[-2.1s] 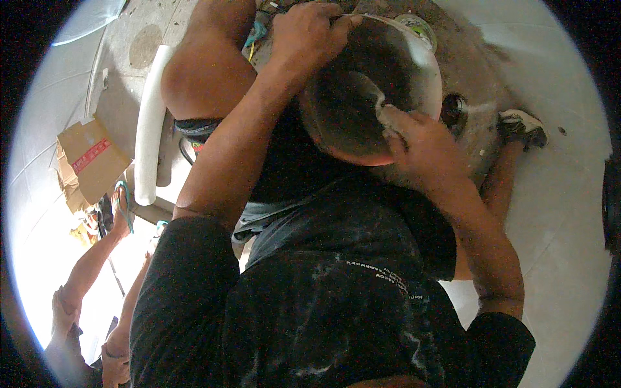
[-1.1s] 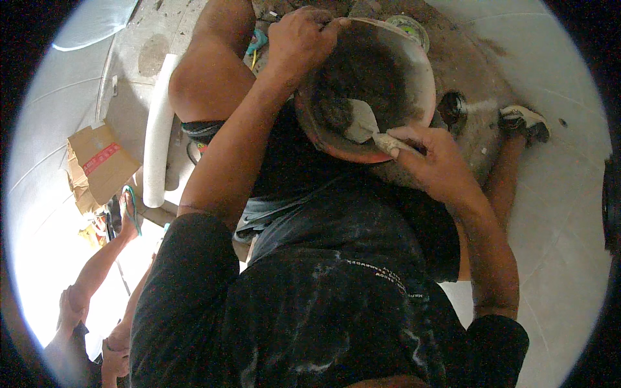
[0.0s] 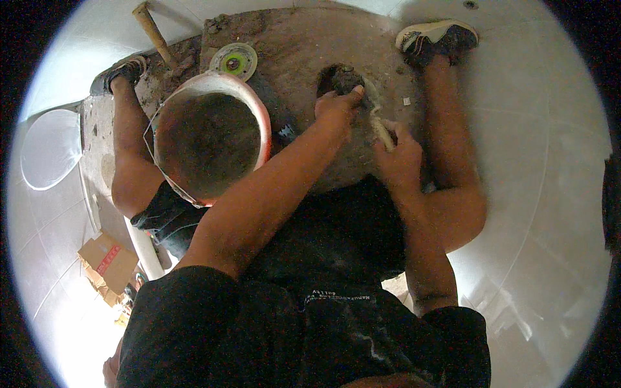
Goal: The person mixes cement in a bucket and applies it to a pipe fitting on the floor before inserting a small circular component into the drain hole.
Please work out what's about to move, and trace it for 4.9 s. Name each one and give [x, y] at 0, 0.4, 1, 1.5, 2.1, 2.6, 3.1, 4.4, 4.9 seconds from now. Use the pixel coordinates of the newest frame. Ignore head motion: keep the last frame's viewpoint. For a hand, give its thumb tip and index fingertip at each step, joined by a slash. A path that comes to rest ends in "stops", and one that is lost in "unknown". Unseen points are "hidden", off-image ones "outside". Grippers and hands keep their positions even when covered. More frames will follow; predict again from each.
small metal trowel with wooden handle: [374, 110] [369, 105] [367, 101] [369, 99] [381, 100] [356, 70] [354, 92] [367, 84] [364, 84]
left hand: [357, 89]/[354, 98] [350, 87]/[348, 88] [332, 86]/[335, 87] [328, 80]/[331, 76] [335, 79]/[342, 79] [344, 107]/[343, 96] [228, 87]/[234, 64] [186, 99]/[198, 81] [183, 103]/[194, 85]
right hand: [376, 137]/[385, 123] [371, 133]/[380, 121] [368, 129]/[378, 117] [371, 125]/[382, 113] [389, 126]/[395, 112] [370, 81]/[375, 71] [370, 102]/[378, 93] [368, 85]/[385, 77] [368, 78]/[379, 68]

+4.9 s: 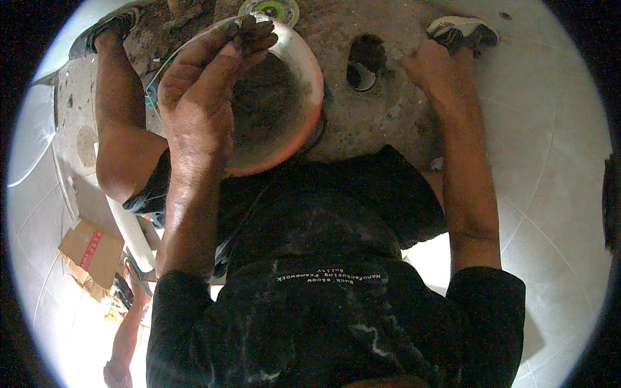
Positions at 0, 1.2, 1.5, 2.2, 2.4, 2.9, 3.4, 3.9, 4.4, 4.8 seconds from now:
small metal trowel with wooden handle: [398, 60] [409, 34] [266, 86] [285, 94] [293, 86] [299, 77] [294, 76] [271, 83] [255, 104] [253, 102]
small curved white PVC piece: hidden hidden hidden hidden hidden [167, 184] [167, 184] [128, 200] [82, 225] [75, 188]
left hand: [232, 42]/[245, 22] [128, 49]/[134, 40] [147, 52]/[162, 47] [83, 32]/[105, 24] [65, 70]/[78, 63] [137, 191]/[133, 190] [127, 212]/[119, 215] [167, 184]/[160, 185] [79, 212]/[77, 194] [59, 183]/[86, 130]
right hand: [405, 55]/[414, 48] [448, 90]/[445, 48] [312, 93]/[305, 69] [327, 103]/[318, 76] [327, 101]/[319, 73] [318, 91]/[321, 65] [314, 88]/[322, 61] [301, 85]/[299, 65] [285, 96]/[277, 76] [281, 103]/[279, 88]

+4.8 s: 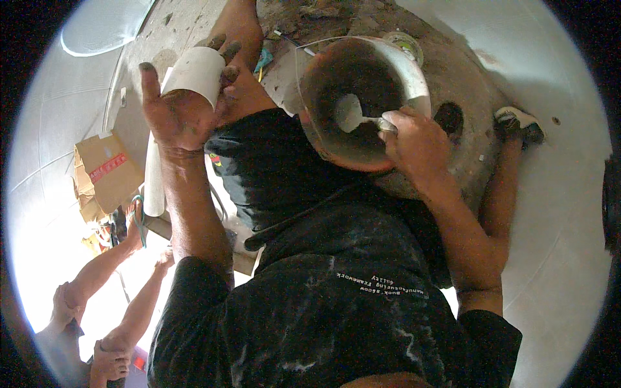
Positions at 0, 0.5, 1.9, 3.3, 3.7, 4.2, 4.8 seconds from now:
small metal trowel with wooden handle: [367, 118] [412, 127] [416, 137] [415, 115] [417, 107] [360, 116] [456, 105]
small curved white PVC piece: [195, 76] [284, 49] [376, 30] [378, 29] [327, 14] [328, 28] [373, 30]
left hand: [156, 65]/[221, 41] [258, 35]/[296, 24] [353, 32]/[359, 20] [356, 31]/[350, 25] [301, 17]/[305, 10] [316, 34]/[308, 34] [352, 19]/[346, 27]
right hand: [390, 130]/[391, 119] [417, 154]/[427, 136] [430, 160]/[419, 148] [432, 145]/[429, 132] [440, 133]/[443, 127] [379, 132]/[381, 128] [447, 136]/[460, 119]

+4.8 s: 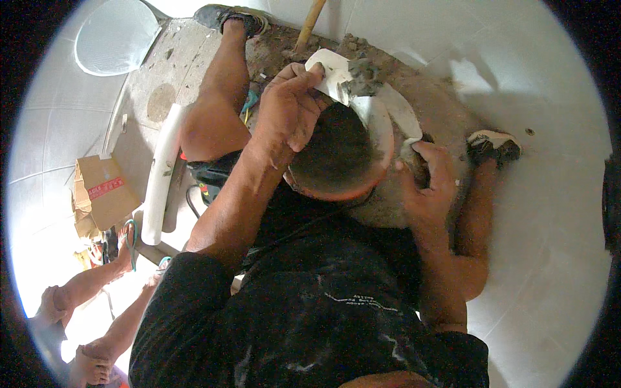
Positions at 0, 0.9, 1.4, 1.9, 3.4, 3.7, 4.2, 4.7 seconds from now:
small metal trowel with wooden handle: [411, 134] [417, 144] [413, 137] [380, 149] [402, 154] [410, 157] [386, 167] [393, 174]
small curved white PVC piece: [333, 76] [352, 89] [339, 79] [327, 81] [357, 149] [354, 146] [352, 126] [354, 93]
left hand: [317, 67]/[313, 75] [331, 78]/[340, 75] [320, 71]/[324, 69] [317, 74]/[312, 81] [347, 116]/[371, 124] [346, 114]/[366, 115] [339, 93]/[360, 90] [332, 88]/[343, 82]
right hand: [405, 163]/[415, 146] [410, 168]/[422, 156] [404, 168]/[408, 159] [387, 175]/[397, 161] [391, 181]/[400, 160] [404, 178]/[413, 164] [416, 189]/[399, 177] [424, 194]/[406, 184]

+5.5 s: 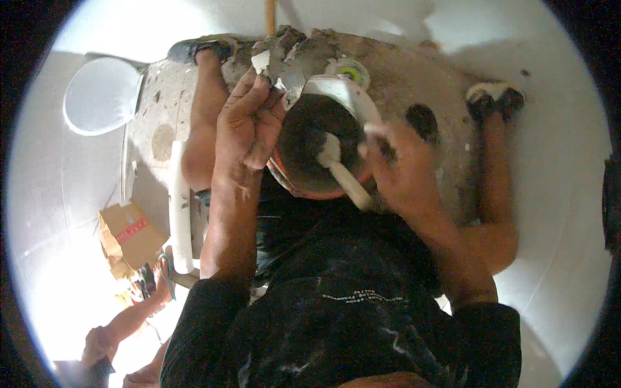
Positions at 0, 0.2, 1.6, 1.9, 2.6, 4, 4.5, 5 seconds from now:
small curved white PVC piece: [289, 64] [366, 74] [414, 133] [411, 130] [411, 127] [412, 123] stops
left hand: [257, 81]/[270, 58] [332, 80]/[341, 68] [397, 136]/[391, 127] [396, 136]/[389, 134] [387, 139]/[384, 137] [382, 163]/[387, 149] [406, 132]/[405, 136] [398, 100]/[404, 95]
right hand: [370, 148]/[369, 131] [396, 118]/[406, 98] [427, 142]/[428, 144] [424, 139]/[427, 141] [422, 141]/[427, 138] [414, 138]/[415, 129] [398, 145]/[406, 128] [404, 140]/[405, 124]

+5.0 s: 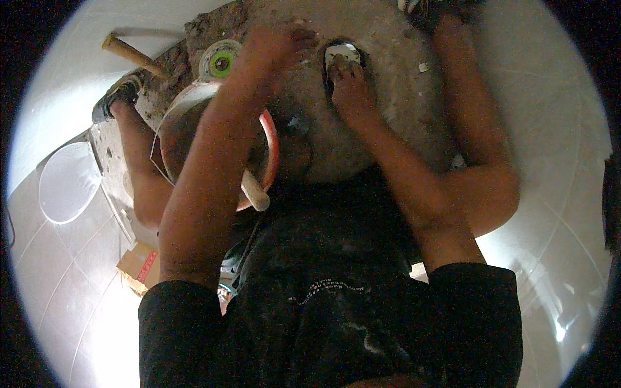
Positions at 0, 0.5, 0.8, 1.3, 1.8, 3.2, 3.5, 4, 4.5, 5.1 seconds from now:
left hand: [302, 48]/[311, 37] [321, 41]/[319, 43] [320, 61]/[324, 57] [323, 71]/[321, 60] [329, 74]/[325, 63] [332, 71]/[332, 63] [335, 64]/[335, 56] [332, 68]/[334, 59] [341, 67]/[342, 59] [317, 76]/[316, 63]
right hand: [339, 83]/[333, 64] [347, 76]/[345, 65] [383, 60]/[382, 48] [357, 74]/[350, 59] [357, 77]/[352, 60] [367, 71]/[363, 62] [367, 65]/[363, 54] [368, 71]/[362, 63] [372, 68]/[368, 59] [364, 77]/[349, 67]

